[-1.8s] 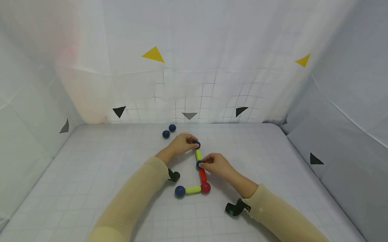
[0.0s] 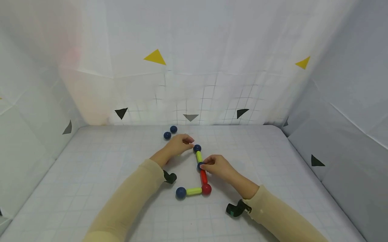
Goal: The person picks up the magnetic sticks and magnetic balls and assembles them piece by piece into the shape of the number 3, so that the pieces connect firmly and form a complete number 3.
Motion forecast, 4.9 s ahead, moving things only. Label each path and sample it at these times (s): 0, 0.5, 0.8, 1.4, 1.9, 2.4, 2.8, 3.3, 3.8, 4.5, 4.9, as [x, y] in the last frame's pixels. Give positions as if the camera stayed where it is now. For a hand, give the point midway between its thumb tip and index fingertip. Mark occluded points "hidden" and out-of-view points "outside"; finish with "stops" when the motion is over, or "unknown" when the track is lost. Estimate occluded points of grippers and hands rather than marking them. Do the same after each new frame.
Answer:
yellow-green magnetic stick: [181, 153] [181, 153] [181, 152] [182, 151] [181, 150] [182, 148] [183, 148] [187, 149] stops
left hand: [197, 144] [188, 147] [187, 149] [187, 151] [186, 150] [187, 148] [188, 148] [192, 148] [195, 147] [195, 148] [190, 144]
right hand: [206, 166] [206, 166] [206, 166] [207, 166] [207, 165] [206, 148] [202, 146] stops

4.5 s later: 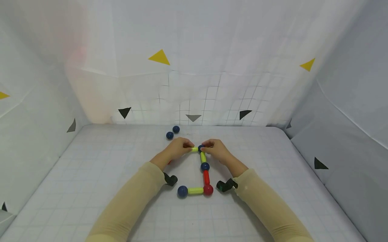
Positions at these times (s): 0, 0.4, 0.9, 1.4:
left hand: [197, 148] [193, 144] [178, 136] [177, 133]

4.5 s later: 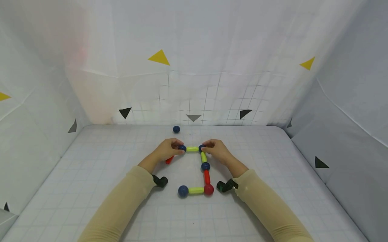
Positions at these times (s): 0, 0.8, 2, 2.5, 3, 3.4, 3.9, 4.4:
red magnetic stick: [170, 159] [170, 159] [170, 157] [172, 160] [174, 163] [177, 167] [185, 169] [192, 168]
left hand: [188, 149] [181, 146] [176, 159] [175, 162] [177, 165] [181, 168] [189, 170] [197, 168]
right hand: [206, 147] [206, 147] [206, 147] [208, 147] [212, 154] [211, 161] [210, 164] [210, 165]

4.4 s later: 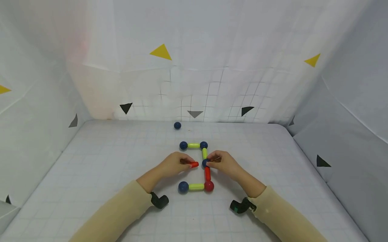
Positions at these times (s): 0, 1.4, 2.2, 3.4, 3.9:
left hand: [197, 165] [200, 164] [193, 153] [183, 123] [185, 124]

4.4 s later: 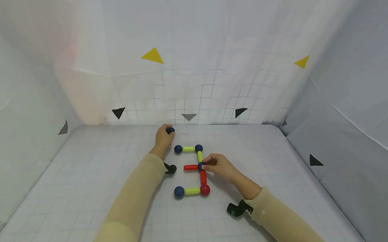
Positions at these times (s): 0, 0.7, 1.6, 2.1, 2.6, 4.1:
blue magnetic ball: [171, 130] [168, 134] [169, 148] [174, 160] [176, 167] [177, 165]
left hand: [177, 129] [174, 133] [175, 147] [179, 160] [183, 167] [182, 164]

